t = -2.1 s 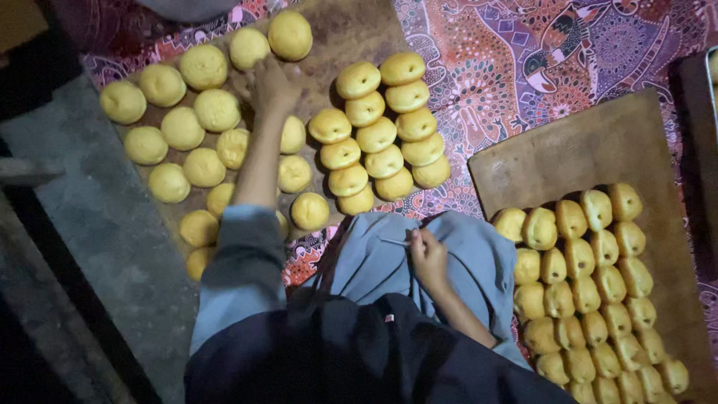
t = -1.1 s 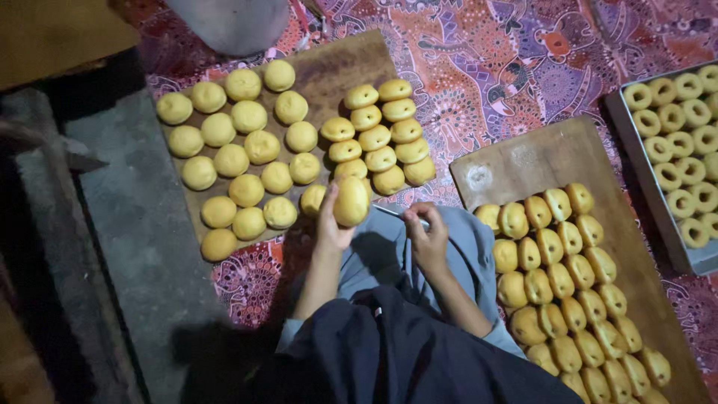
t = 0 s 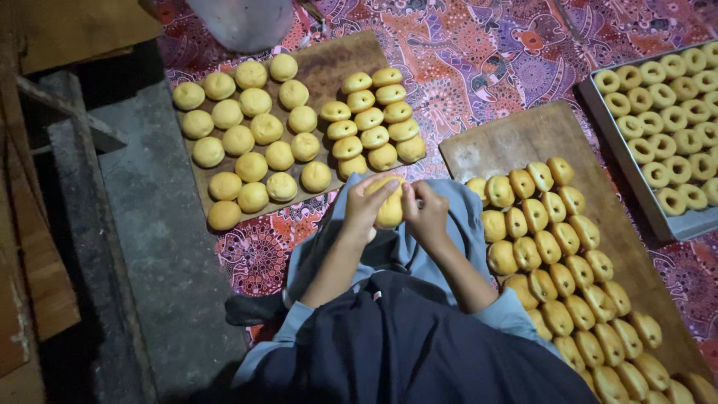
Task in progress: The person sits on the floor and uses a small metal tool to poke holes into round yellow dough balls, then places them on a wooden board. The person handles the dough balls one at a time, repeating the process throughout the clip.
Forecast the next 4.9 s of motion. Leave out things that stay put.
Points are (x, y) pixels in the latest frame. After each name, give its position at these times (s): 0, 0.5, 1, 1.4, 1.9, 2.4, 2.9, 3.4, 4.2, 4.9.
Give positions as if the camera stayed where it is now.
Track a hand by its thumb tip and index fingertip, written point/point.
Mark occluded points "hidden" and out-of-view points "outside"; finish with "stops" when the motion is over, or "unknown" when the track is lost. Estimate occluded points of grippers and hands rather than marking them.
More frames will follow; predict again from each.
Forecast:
small metal poking tool: hidden hidden hidden (419, 162) (420, 209) (423, 208) (422, 212) (420, 210) stops
yellow dough ball: (387, 203) (386, 206) (381, 184) (355, 124) (335, 80) stops
wooden board: (294, 126) (294, 126) (294, 126) (294, 126) (294, 126) (300, 133) (300, 135) (302, 135) (314, 125) (313, 124)
left hand: (395, 184)/(396, 177) (395, 187)/(397, 180) (389, 173)/(387, 163) (360, 156)/(358, 122) (330, 107)/(336, 87) (222, 176)/(197, 182) (228, 177)/(200, 187) (235, 166)/(200, 185) (254, 157)/(221, 178) (263, 224)/(221, 213)
right hand: (407, 186)/(409, 194) (405, 190)/(406, 199) (402, 167)/(405, 176) (439, 150)/(439, 158) (433, 201)/(435, 208) (434, 197)/(438, 204) (435, 199)/(438, 206) (433, 198)/(435, 203) stops

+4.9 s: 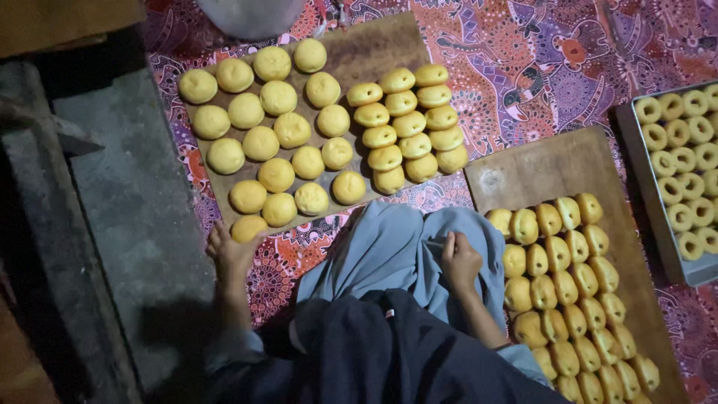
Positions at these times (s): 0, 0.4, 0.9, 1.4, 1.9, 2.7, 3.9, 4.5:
yellow dough ball: (349, 187) (349, 187) (349, 187) (349, 187) (349, 187) (374, 173) (409, 297) (395, 276)
wooden board: (323, 123) (325, 121) (326, 120) (329, 118) (335, 106) (328, 112) stops
left hand: (262, 238)/(215, 222) (268, 237)/(212, 214) (254, 231)/(223, 219) (261, 230)/(232, 219) (264, 219)/(231, 205) (377, 174)/(351, 161) (408, 257)/(414, 252) (389, 248)/(392, 244)
right hand: (451, 233)/(452, 236) (449, 235)/(451, 243) (449, 235)/(451, 242) (448, 234)/(450, 242) (448, 234)/(451, 245) (448, 233)/(449, 242) (423, 268)/(426, 278) (415, 256)/(417, 264)

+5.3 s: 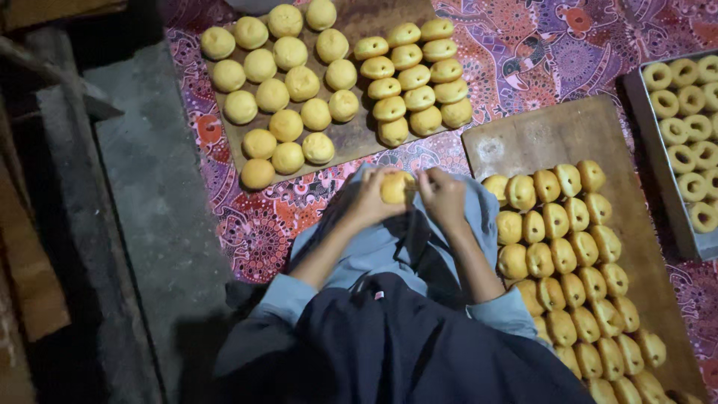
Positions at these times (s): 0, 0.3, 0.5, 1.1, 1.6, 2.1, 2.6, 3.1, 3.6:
small metal poking tool: hidden (454, 186) (433, 194) (434, 189) (407, 172) hidden hidden hidden hidden
yellow dough ball: (397, 187) (365, 140) stops
yellow dough ball: (343, 105) (343, 105) (343, 105) (354, 104) (374, 166) (398, 213) (408, 220) (406, 217) (395, 213)
left hand: (404, 209)/(394, 172) (370, 155)/(356, 119) (359, 144)/(363, 115) (360, 115)/(344, 91) (353, 148)/(363, 144) (397, 191)/(401, 185) (400, 195)/(406, 192) (403, 193)/(404, 191) (388, 189)/(391, 186)
right hand: (421, 172)/(425, 177) (467, 171)/(465, 179) (444, 185)/(447, 191) (446, 179)/(449, 187) (424, 174)/(425, 175) (424, 205)/(425, 213) (437, 209)/(437, 218) (427, 196)/(428, 205) (407, 190)/(411, 198)

